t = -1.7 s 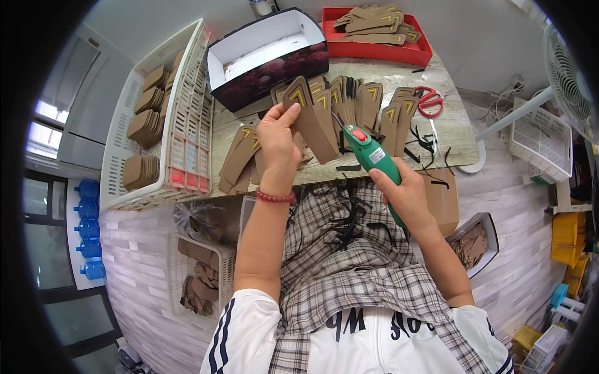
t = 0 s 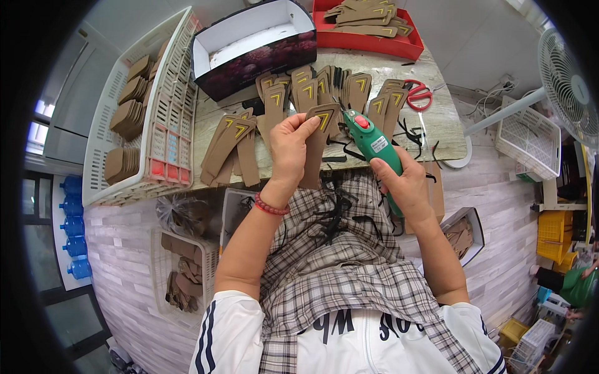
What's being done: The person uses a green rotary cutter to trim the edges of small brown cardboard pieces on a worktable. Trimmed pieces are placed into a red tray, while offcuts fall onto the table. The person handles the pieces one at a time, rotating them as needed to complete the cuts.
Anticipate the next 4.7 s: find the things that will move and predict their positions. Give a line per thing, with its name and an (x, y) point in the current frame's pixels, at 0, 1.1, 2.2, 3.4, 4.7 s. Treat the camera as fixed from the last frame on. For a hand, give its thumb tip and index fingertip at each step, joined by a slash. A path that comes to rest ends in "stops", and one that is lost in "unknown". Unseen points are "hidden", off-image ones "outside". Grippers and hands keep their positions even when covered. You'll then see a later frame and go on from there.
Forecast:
green rotary cutter: (376, 147) (363, 160) (369, 148) (375, 147) (375, 153)
brown piece with yellow chevron: (316, 142) (222, 147) stops
brown piece with yellow chevron: (274, 105) (277, 104) (332, 117) (312, 139) (268, 112)
left hand: (315, 119)/(319, 118) (280, 110)/(268, 98) (322, 104)/(319, 104) (316, 115)/(319, 116) (263, 95)/(260, 92)
right hand: (372, 162)/(378, 157) (362, 177)/(369, 169) (366, 161)/(370, 159) (374, 163)/(377, 157) (373, 171)/(379, 161)

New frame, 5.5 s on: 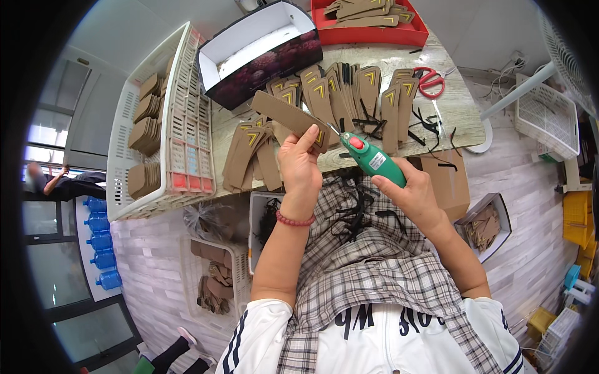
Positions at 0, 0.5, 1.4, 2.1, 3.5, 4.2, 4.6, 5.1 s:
green rotary cutter: (375, 162) (377, 160) (381, 157) (374, 144) (388, 135) (390, 139) (388, 147) (385, 154)
brown piece with yellow chevron: (290, 118) (298, 119) (234, 150) stops
brown piece with yellow chevron: hidden hidden (290, 116) (299, 115) (348, 137) (325, 136) (315, 132) (313, 141)
left hand: (312, 126)/(309, 121) (323, 128)/(320, 124) (277, 111)/(271, 111) (286, 100)/(284, 96) (336, 118)/(339, 117) (323, 116)/(327, 112) (318, 118)/(321, 117) (319, 129)/(321, 128)
right hand: (375, 181)/(383, 165) (376, 179)/(385, 165) (380, 174)/(387, 165) (373, 161)/(381, 153) (385, 152)/(391, 146) (389, 157)/(395, 148) (388, 166)/(394, 153) (387, 174)/(393, 159)

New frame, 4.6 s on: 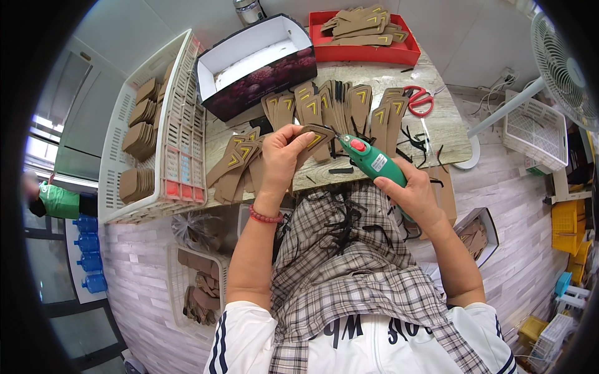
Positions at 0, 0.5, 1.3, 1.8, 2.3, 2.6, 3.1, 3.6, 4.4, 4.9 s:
green rotary cutter: (376, 164) (374, 171) (374, 176) (380, 178) (384, 179) (379, 175) (353, 168) (354, 164) (361, 155) (363, 157)
brown piece with yellow chevron: (307, 148) (304, 156) (244, 143) hidden hidden hidden hidden hidden hidden hidden
brown piece with yellow chevron: hidden hidden hidden hidden hidden (261, 138) (281, 147) (310, 136) (334, 148) (323, 157)
left hand: (310, 134)/(313, 133) (311, 145)/(313, 144) (269, 165)/(231, 134) (235, 151)/(212, 127) (278, 134)/(264, 120) (263, 143)/(255, 134) (266, 139)/(264, 135) (293, 129)/(290, 127) (322, 138)/(321, 138) (312, 140)/(313, 138)
right hand: (376, 182)/(383, 169) (375, 189)/(381, 176) (375, 190)/(378, 181) (381, 191)/(382, 183) (386, 191)/(386, 186) (386, 187)/(386, 185) (354, 184)/(361, 176) (352, 179)/(361, 171) (357, 170)/(365, 169) (359, 172)/(367, 166)

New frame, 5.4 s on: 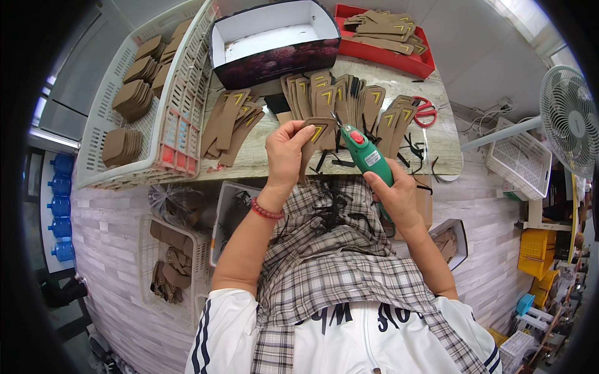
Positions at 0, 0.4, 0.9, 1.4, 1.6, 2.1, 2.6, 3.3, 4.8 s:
green rotary cutter: (370, 160) (366, 166) (364, 165) (375, 169) (373, 171) (366, 166) (366, 154) (377, 153) (356, 159)
brown piece with yellow chevron: (311, 145) (302, 138) (251, 122) (214, 126) stops
brown piece with yellow chevron: hidden hidden hidden hidden hidden (269, 101) (323, 121) (347, 131) (294, 141)
left hand: (311, 127)/(313, 125) (303, 126)/(306, 126) (252, 115)/(250, 112) (294, 108)/(276, 103) (289, 107)/(271, 106) (267, 102)/(264, 102) (308, 106)/(305, 104) (336, 119)/(334, 119) (297, 124)/(298, 126)
right hand: (366, 175)/(373, 164) (363, 182)/(371, 167) (361, 182)/(368, 170) (371, 184)/(375, 178) (370, 185)/(374, 179) (363, 182)/(370, 174) (363, 170)/(368, 165) (373, 168)/(378, 164) (357, 176)/(364, 163)

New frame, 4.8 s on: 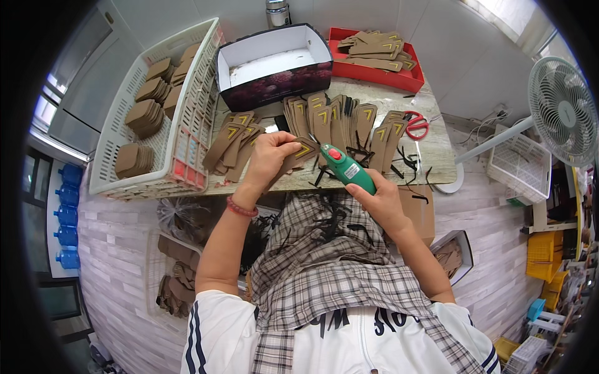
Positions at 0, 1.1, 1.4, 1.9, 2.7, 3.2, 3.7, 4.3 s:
green rotary cutter: (349, 172) (357, 177) (351, 169) (361, 164) (370, 161) (363, 162) (368, 171) (356, 170)
brown piece with yellow chevron: (293, 158) (224, 153) (224, 153) (224, 153) (224, 153) (224, 153) hidden hidden
brown piece with yellow chevron: hidden (276, 143) (290, 142) (328, 140) (344, 160) (307, 164) (238, 152) (238, 152)
left hand: (295, 143)/(296, 144) (271, 135)/(270, 129) (278, 130)/(278, 127) (317, 125)/(311, 123) (333, 145)/(329, 143) (302, 142)/(300, 137) (299, 136)/(283, 128) (271, 124)/(274, 120)
right hand: (350, 187)/(358, 175) (355, 190)/(360, 186) (351, 183)/(356, 179) (358, 177)/(362, 177) (365, 173)/(369, 172) (360, 175)/(364, 172) (364, 184)/(368, 182) (353, 184)/(359, 179)

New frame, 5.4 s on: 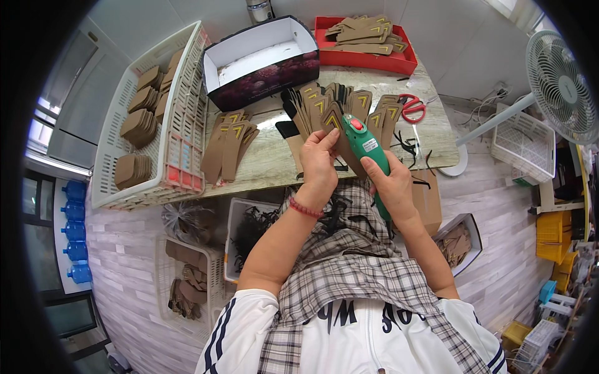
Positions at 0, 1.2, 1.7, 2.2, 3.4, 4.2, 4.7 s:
green rotary cutter: (368, 149) (369, 153) (367, 157) (365, 161) (351, 166) (353, 161) (362, 168)
brown piece with yellow chevron: (343, 142) (305, 133) (302, 134) (300, 139) (287, 146) (239, 144) (230, 148)
left hand: (334, 129)/(331, 129) (303, 127)/(307, 127) (299, 128)/(301, 129) (297, 132)/(300, 132) (286, 139)/(288, 141) (238, 133)/(235, 134) (294, 148)/(286, 135)
right hand: (364, 160)/(370, 161) (367, 168)/(372, 161) (367, 173)/(373, 164) (365, 178)/(372, 167) (351, 181)/(359, 169) (353, 176)/(358, 171) (362, 182)/(366, 178)

